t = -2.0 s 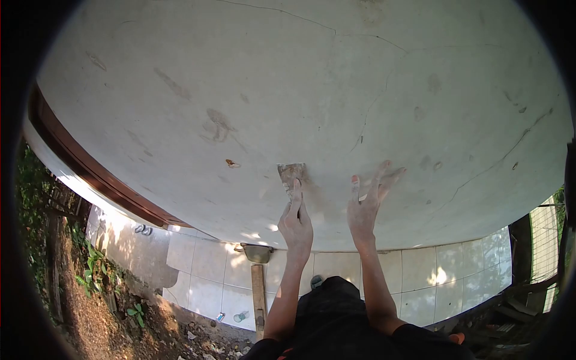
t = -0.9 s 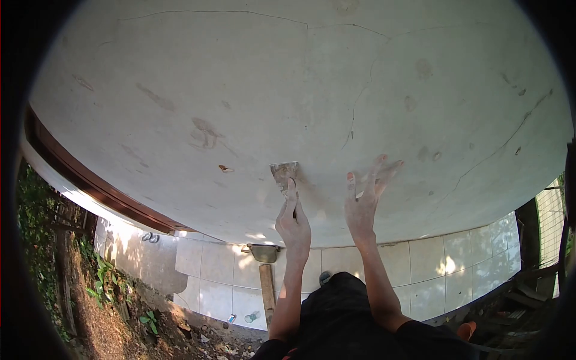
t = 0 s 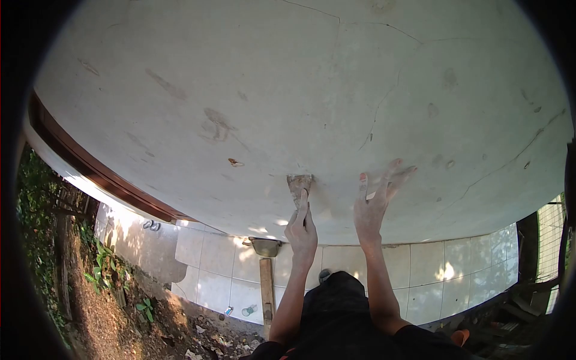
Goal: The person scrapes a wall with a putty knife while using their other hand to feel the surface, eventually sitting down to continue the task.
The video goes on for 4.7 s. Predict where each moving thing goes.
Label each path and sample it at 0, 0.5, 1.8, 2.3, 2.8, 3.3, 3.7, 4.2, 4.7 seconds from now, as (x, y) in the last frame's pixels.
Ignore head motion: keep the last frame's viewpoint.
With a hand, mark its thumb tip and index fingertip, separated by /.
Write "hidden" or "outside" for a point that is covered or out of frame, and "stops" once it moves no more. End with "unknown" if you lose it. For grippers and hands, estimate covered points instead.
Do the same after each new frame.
metal putty knife with orange handle: (299, 190) (293, 169) (300, 174) (301, 188) (299, 179) (301, 179) (302, 179) (306, 189) (303, 186)
left hand: (307, 209)/(302, 190) (303, 188)/(295, 166) (308, 198)/(300, 175) (307, 208)/(301, 186) (308, 203)/(300, 178) (309, 201)/(302, 179) (310, 200)/(306, 177) (314, 208)/(308, 189) (309, 207)/(306, 186)

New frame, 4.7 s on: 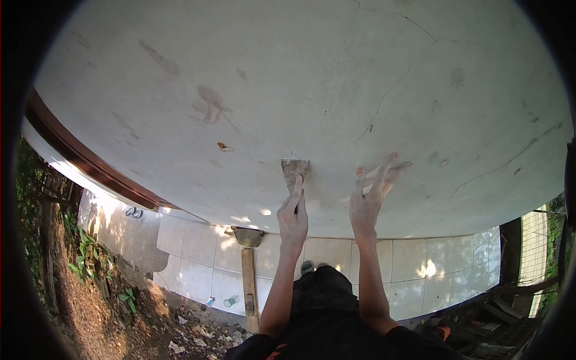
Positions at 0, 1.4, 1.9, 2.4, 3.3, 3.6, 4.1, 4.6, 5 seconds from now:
metal putty knife with orange handle: (294, 175) (295, 163) (291, 156) (297, 163) (304, 173) (304, 161) (308, 168) (310, 167) (302, 175)
left hand: (299, 198)/(298, 176) (303, 187)/(299, 163) (301, 180)/(294, 157) (306, 186)/(301, 163) (309, 192)/(305, 171) (313, 183)/(307, 160) (316, 187)/(310, 167) (315, 191)/(312, 166) (295, 207)/(303, 188)

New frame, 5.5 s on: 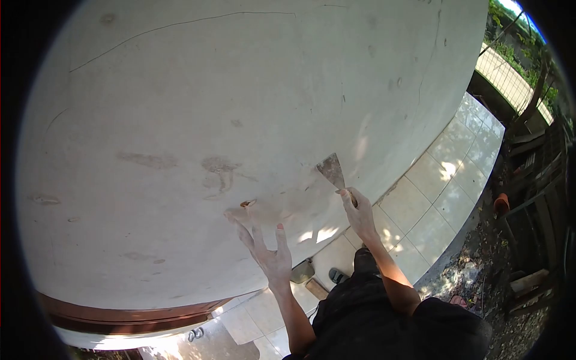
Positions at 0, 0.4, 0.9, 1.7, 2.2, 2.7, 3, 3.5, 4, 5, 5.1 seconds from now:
metal putty knife with orange handle: (336, 176) (336, 176) (335, 178) (329, 171) (337, 176) (334, 177) (327, 172) (335, 178) (336, 180) (325, 165) (333, 168)
left hand: (278, 227)/(248, 207) (282, 216)/(238, 206) unknown
right hand: (342, 192)/(340, 194) (342, 188)/(344, 185) (338, 188)/(342, 189) (331, 179)/(340, 186) (337, 184)/(350, 196) (338, 185)/(346, 194) (330, 180)/(339, 187) (337, 184)/(341, 190) (336, 186)/(342, 194) (327, 173)/(333, 180) (329, 176)/(333, 180)

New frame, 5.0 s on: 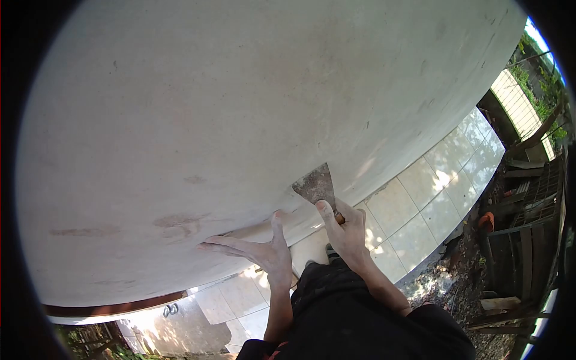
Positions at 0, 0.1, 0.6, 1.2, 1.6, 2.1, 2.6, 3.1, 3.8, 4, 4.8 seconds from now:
metal putty knife with orange handle: (320, 191) (328, 195) (324, 200) (327, 199) (330, 197) (331, 196) (331, 198) (328, 201) (324, 198) (329, 202) (328, 202)
right hand: (321, 204)/(326, 208) (321, 207)/(325, 207) (326, 210)/(328, 213) (320, 209)/(326, 212) (329, 210)/(334, 217) (327, 206)/(333, 212) (326, 206)/(331, 211) (326, 212)/(330, 219) (321, 209)/(325, 212) stops

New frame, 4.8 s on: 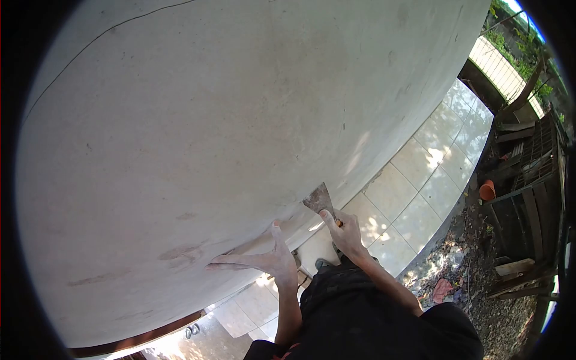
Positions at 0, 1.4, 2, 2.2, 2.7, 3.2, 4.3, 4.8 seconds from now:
metal putty knife with orange handle: (322, 203) (325, 184) (337, 189) (325, 179) (329, 193) (326, 182) (298, 206) (317, 201)
right hand: (321, 212)/(325, 215) (326, 195)/(333, 208) (334, 199)/(344, 213) (328, 192)/(339, 209) (327, 201)/(330, 210) (326, 192)/(334, 210) (309, 217)/(327, 223) (318, 210)/(333, 219)

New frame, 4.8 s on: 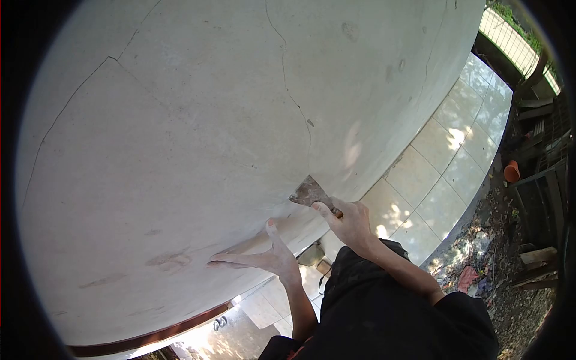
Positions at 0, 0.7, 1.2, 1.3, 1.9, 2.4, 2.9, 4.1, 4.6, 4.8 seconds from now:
metal putty knife with orange handle: (314, 196) (303, 182) (298, 186) (263, 184) (274, 189) (279, 193) (294, 192) (335, 175) (345, 141) (339, 164)
left hand: (267, 220)/(211, 256) (270, 224)/(210, 254) (270, 231)/(215, 252) (272, 232)/(216, 253) (244, 232)/(186, 254) (249, 230)/(192, 251) unknown
right hand: (315, 206)/(333, 214) (298, 200)/(318, 209) (292, 204)/(317, 214) (269, 206)/(300, 218) (277, 211)/(303, 217) (283, 213)/(301, 215) (293, 209)/(305, 209) (335, 182)/(352, 208) (346, 152)/(360, 187) (342, 171)/(354, 203)

